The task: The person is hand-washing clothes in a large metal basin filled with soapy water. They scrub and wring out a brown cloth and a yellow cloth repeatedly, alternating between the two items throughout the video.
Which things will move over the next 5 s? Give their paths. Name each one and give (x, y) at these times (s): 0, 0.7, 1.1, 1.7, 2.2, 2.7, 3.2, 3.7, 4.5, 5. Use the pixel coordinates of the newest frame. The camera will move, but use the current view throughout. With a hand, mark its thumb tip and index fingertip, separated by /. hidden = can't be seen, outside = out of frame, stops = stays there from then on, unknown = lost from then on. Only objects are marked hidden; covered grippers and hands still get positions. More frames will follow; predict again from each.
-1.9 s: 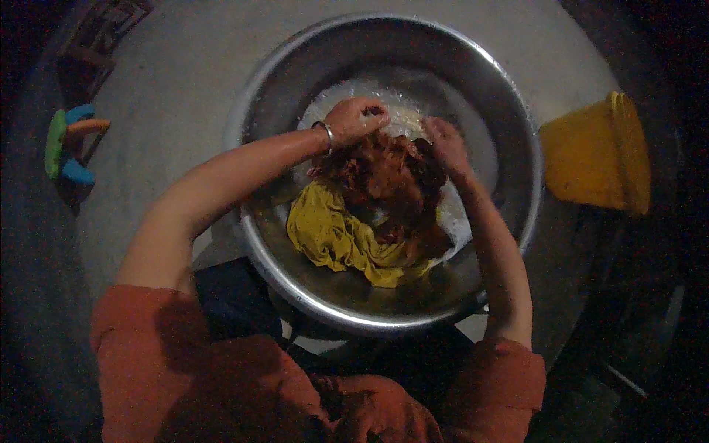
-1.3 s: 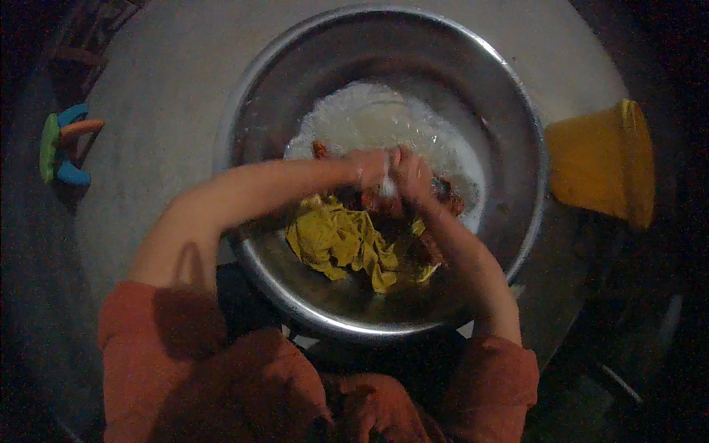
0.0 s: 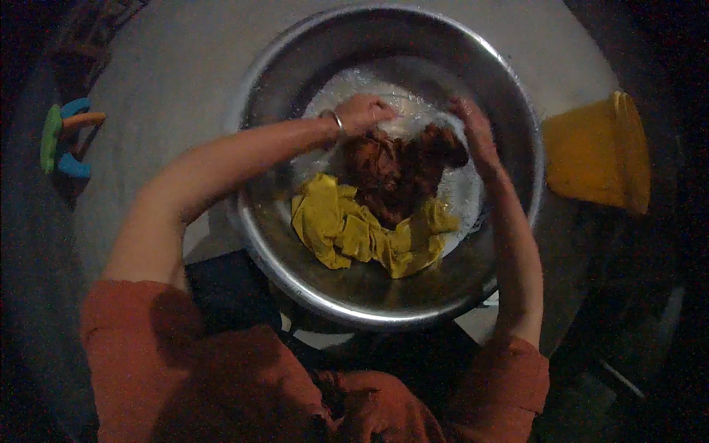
brown cloth: (397, 172) (390, 185) (387, 191) (398, 164) (367, 223) (386, 196) (417, 182) (404, 166) (377, 158) (402, 178)
left hand: (391, 114)/(385, 114) (397, 155)/(399, 139) (385, 179)/(386, 161) (406, 129)/(400, 134) (367, 213)/(369, 195) (382, 162)/(392, 146) (327, 160)/(333, 140) (378, 148)/(366, 127) (331, 111)/(340, 117) (364, 115)/(400, 138)
right hand: (450, 107)/(440, 104) (404, 134)/(402, 137) (399, 188)/(403, 180) (422, 125)/(418, 132) (371, 205)/(374, 187) (412, 203)/(409, 192) (502, 178)/(491, 161) (469, 134)/(480, 121) (453, 148)/(448, 142) (361, 192)/(365, 168)

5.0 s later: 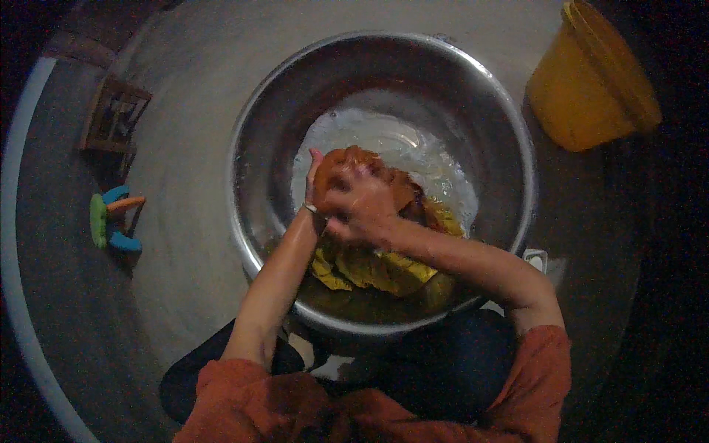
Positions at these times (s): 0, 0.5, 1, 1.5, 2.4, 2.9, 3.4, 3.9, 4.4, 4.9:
brown cloth: (371, 186) (377, 177) (363, 204) (393, 205) (354, 209) (377, 196) (360, 205) (366, 191) (356, 211) (344, 207)
left hand: (318, 147)/(360, 152) (321, 152)/(351, 156) (330, 178)/(354, 174) (375, 199)/(353, 145) (334, 158)/(362, 164) (342, 161)/(375, 165) (318, 158)/(355, 165) (321, 153)/(346, 155) (337, 170)/(351, 166) (306, 161)/(337, 160)
right hand: (337, 210)/(331, 190) (409, 121)/(426, 112) (335, 199)/(331, 179) (360, 155)/(375, 137) (367, 179)/(362, 164) (403, 124)/(412, 120) (317, 226)/(316, 214) (391, 134)/(403, 118) (327, 177)/(328, 163) (325, 211)/(321, 199)

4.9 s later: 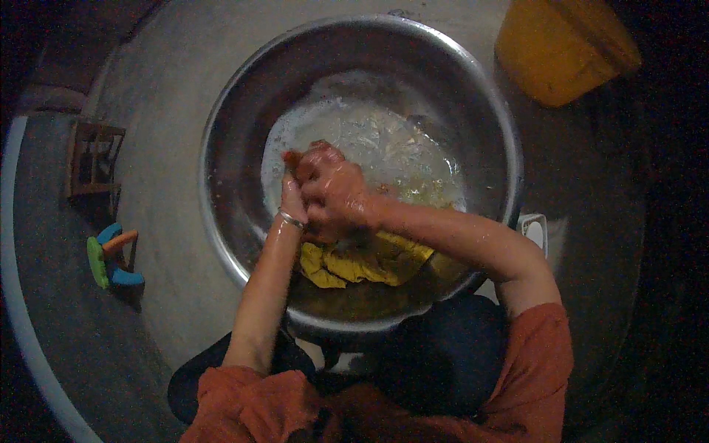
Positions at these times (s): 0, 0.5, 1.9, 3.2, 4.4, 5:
brown cloth: (332, 197) (352, 185) (337, 204) (367, 180) (325, 174) (343, 175)
left hand: (293, 159)/(322, 155) (310, 154)/(341, 156) (305, 166)/(327, 159) (342, 216)/(346, 171) (304, 150)/(334, 146) (301, 144)/(335, 144)
right hand: (314, 202)/(309, 191) (374, 105)/(381, 90) (300, 204)/(300, 195) (364, 160)/(357, 145) (309, 178)/(312, 168) (301, 197)/(299, 186)

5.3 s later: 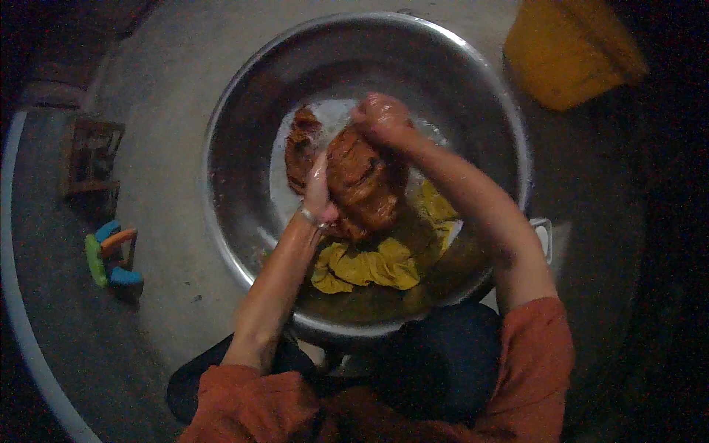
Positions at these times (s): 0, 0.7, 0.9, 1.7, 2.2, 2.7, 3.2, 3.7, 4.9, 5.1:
brown cloth: (360, 183) (343, 177) (357, 164) (362, 166) (346, 187) (338, 192) (323, 164) (354, 173) (350, 154) (358, 187)
left hand: (324, 145)/(349, 141) (306, 143)/(333, 141) (314, 136)/(335, 133) (317, 133)/(347, 135) (302, 139)/(327, 134) (314, 181)/(320, 184) (288, 160)/(302, 148) (342, 160)/(345, 154) (315, 138)/(345, 137) (326, 135)/(353, 133)
right hand: (348, 117)/(358, 112) (305, 161)/(311, 157) (368, 90)/(378, 85) (382, 89)/(394, 87) (309, 177)/(306, 160) (314, 121)/(316, 121) (359, 109)/(356, 102) (392, 124)/(393, 110) (323, 183)/(321, 174) (327, 151)/(326, 145)

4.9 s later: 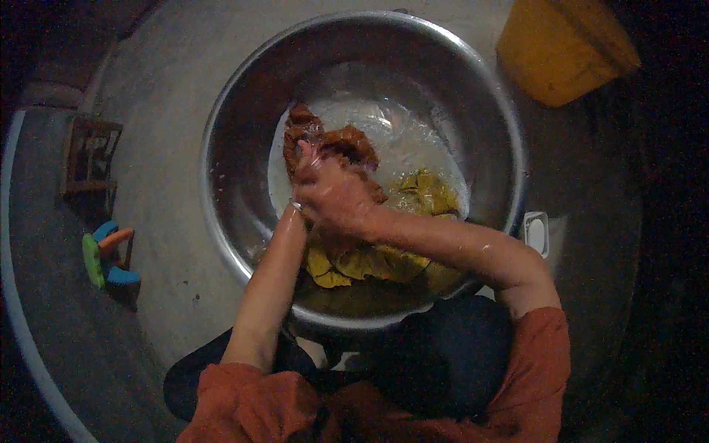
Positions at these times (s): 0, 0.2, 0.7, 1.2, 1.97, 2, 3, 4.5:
brown cloth: (343, 166) (351, 200) (347, 194) (358, 177) (359, 175) (358, 175) (348, 192) (349, 195)
left hand: (308, 148)/(339, 147) (319, 146)/(347, 144) (315, 142)/(339, 141) (323, 136)/(352, 138) (328, 138)/(352, 141) (327, 137)/(352, 140) (320, 191)/(292, 152) (333, 131)/(361, 140)
right hand: (315, 197)/(313, 187) (320, 163)/(319, 157) (335, 171)/(330, 158) (386, 102)/(393, 86) (388, 93)/(394, 73) (390, 103)/(394, 83) (400, 119)/(406, 101) (347, 121)/(353, 118)

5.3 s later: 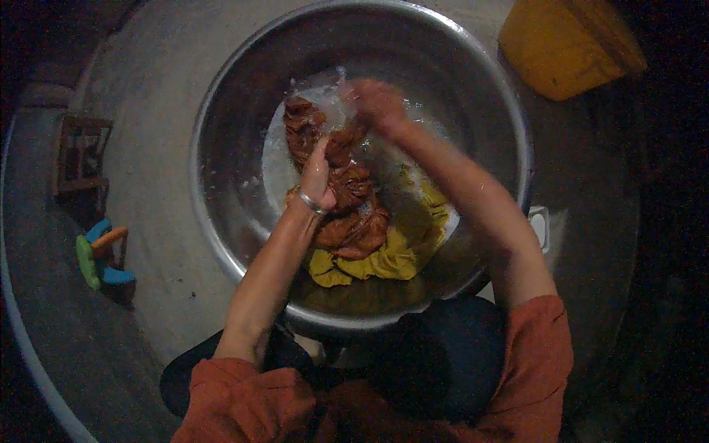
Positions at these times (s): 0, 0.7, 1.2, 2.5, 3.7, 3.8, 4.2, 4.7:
brown cloth: (348, 194) (348, 202) (339, 208) (343, 192) (356, 184) (353, 188) (353, 191) (356, 195)
left hand: (322, 131)/(348, 135) (322, 135)/(348, 134) (304, 136)/(333, 136) (310, 136)/(286, 129) (349, 161)/(348, 126) (346, 162)/(348, 125) (359, 163)/(360, 146) (361, 168)/(351, 134)
right hand: (342, 106)/(352, 100) (313, 137)/(322, 134) (308, 180)/(310, 166) (401, 112)/(410, 104) (403, 110)/(408, 106) (404, 111)/(409, 107) (407, 103)/(405, 104) (368, 126)/(368, 116)

